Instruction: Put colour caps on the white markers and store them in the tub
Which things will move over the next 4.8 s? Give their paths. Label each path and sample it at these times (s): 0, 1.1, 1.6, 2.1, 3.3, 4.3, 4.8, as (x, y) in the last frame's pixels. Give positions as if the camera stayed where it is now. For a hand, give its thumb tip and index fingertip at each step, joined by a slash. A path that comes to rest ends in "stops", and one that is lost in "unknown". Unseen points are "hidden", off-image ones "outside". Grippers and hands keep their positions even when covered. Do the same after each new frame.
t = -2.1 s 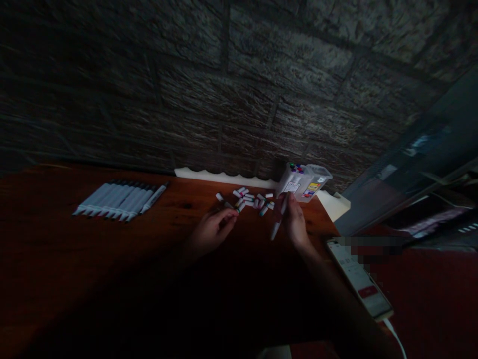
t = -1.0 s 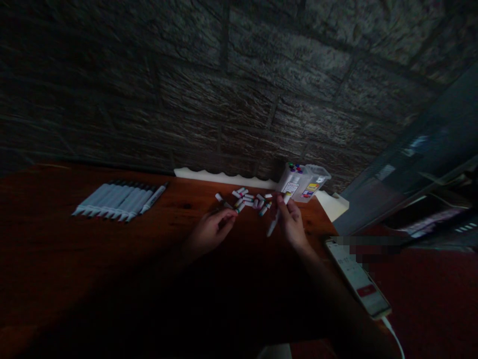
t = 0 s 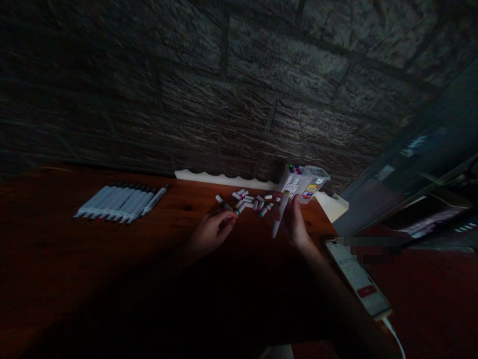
right hand: (297, 194)/(274, 198) (297, 192)/(285, 211) (295, 196)/(287, 210) (278, 200)/(277, 194) (282, 199)/(280, 201) (299, 194)/(288, 214) (300, 192)/(283, 209)

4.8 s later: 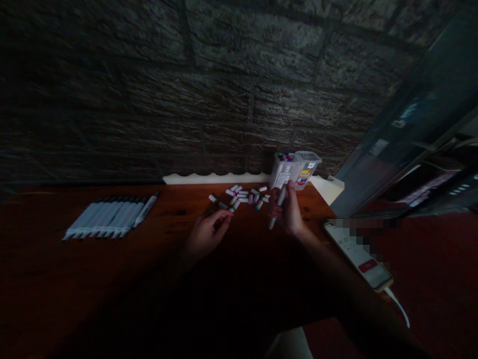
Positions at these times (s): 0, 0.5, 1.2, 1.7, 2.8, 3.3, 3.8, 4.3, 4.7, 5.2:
white marker with yellow caps: (278, 206) (281, 199) (296, 165) (292, 173) hidden hidden hidden (292, 176) stops
white marker with teal tips: (146, 209) (146, 209) (146, 209) (146, 209) (146, 209) (146, 209) (146, 209) (171, 204) (192, 200) (197, 199)
left hand: (230, 220)/(233, 218) (229, 220)/(233, 219) (226, 219)/(232, 218) (228, 220)/(233, 218) (228, 220)/(233, 218) (228, 220)/(234, 219) (201, 205)/(204, 200) (159, 211)/(164, 207) (191, 200)/(191, 192) (198, 200)/(200, 196)
right hand: (289, 181)/(275, 201) (283, 182)/(275, 185) (297, 145)/(297, 148) (291, 161)/(290, 169) (283, 162)/(284, 164) (288, 155)/(291, 160) (256, 190)/(256, 201) (254, 200)/(256, 210) stops

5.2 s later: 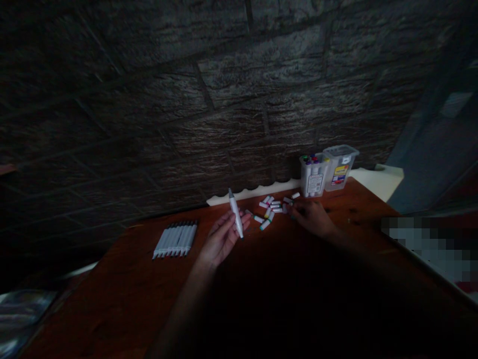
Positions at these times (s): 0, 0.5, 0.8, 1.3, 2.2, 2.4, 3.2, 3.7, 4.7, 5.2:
right hand: (290, 207)/(294, 217) (290, 212)/(289, 213) (290, 216)/(288, 212) (291, 217)/(289, 215) (279, 225)/(271, 219) (280, 227)/(271, 222) (276, 231)/(269, 225) stops

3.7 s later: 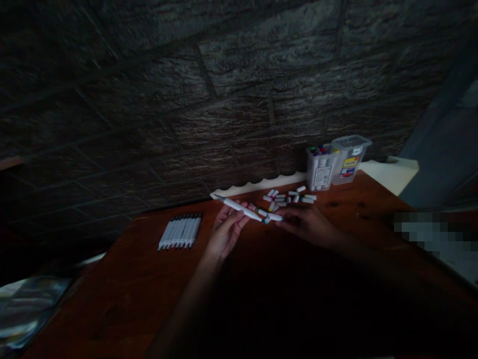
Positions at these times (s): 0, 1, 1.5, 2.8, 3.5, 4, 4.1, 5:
white marker with teal tips: (240, 208) (242, 209) (245, 209) (280, 202) (292, 199) (291, 196) (291, 197) (286, 210)
white cap with teal end: (276, 217) (274, 216) (272, 218) (294, 213) hidden hidden hidden hidden
white cap with teal end: (268, 219) (268, 219) (268, 219) (268, 219) (268, 219) (268, 219) (268, 219) (259, 212)
left hand: (244, 213)/(239, 203) (244, 209)/(239, 206) (248, 211)/(243, 207) (259, 214)/(262, 213) (261, 219)/(262, 218) (263, 219)/(265, 215) (264, 219)/(265, 216) (259, 218)/(257, 212)
right hand: (280, 223)/(274, 217) (280, 223)/(274, 217) (278, 225)/(271, 217) (284, 213)/(278, 208) (289, 201)/(286, 208) (291, 197)/(285, 201) (289, 198)/(285, 202) (287, 212)/(284, 215)

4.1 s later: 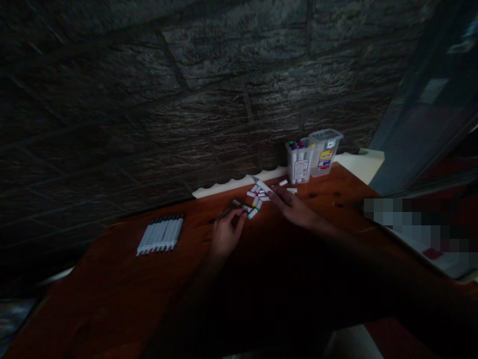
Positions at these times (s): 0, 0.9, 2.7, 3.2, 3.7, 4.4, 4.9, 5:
white marker with teal tips: (271, 191) (267, 205) (277, 209) (294, 198) (289, 201) (289, 198) (293, 185) (311, 156)
white cap with teal end: hidden hidden hidden (293, 217) (286, 218) (287, 215) (278, 199) (286, 158)
white cap with teal end: (252, 213) (241, 208) (262, 207) (295, 184) (292, 188) (289, 187) (308, 171) (336, 154)
left hand: (247, 216)/(248, 212) (241, 214)/(240, 208) (236, 210)/(244, 214) (238, 212)/(245, 217) (244, 216)/(247, 221) (247, 219)/(249, 221) (243, 217)/(247, 217) (243, 217)/(247, 217)
right hand: (269, 193)/(266, 197) (268, 206)/(266, 210) (263, 210)/(272, 219) (296, 170)/(297, 196) (279, 184)/(287, 202) (272, 189)/(285, 201) (294, 170)/(292, 188) (313, 150)/(307, 158)

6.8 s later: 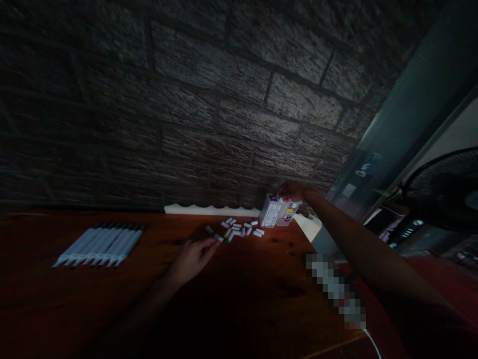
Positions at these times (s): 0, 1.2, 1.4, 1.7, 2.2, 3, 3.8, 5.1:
left hand: (217, 246)/(221, 247) (217, 245)/(220, 247) (218, 245)/(221, 247) (217, 245)/(220, 248) (217, 245)/(221, 247) (217, 245)/(220, 247) (217, 245)/(221, 247) (149, 241)/(151, 241)

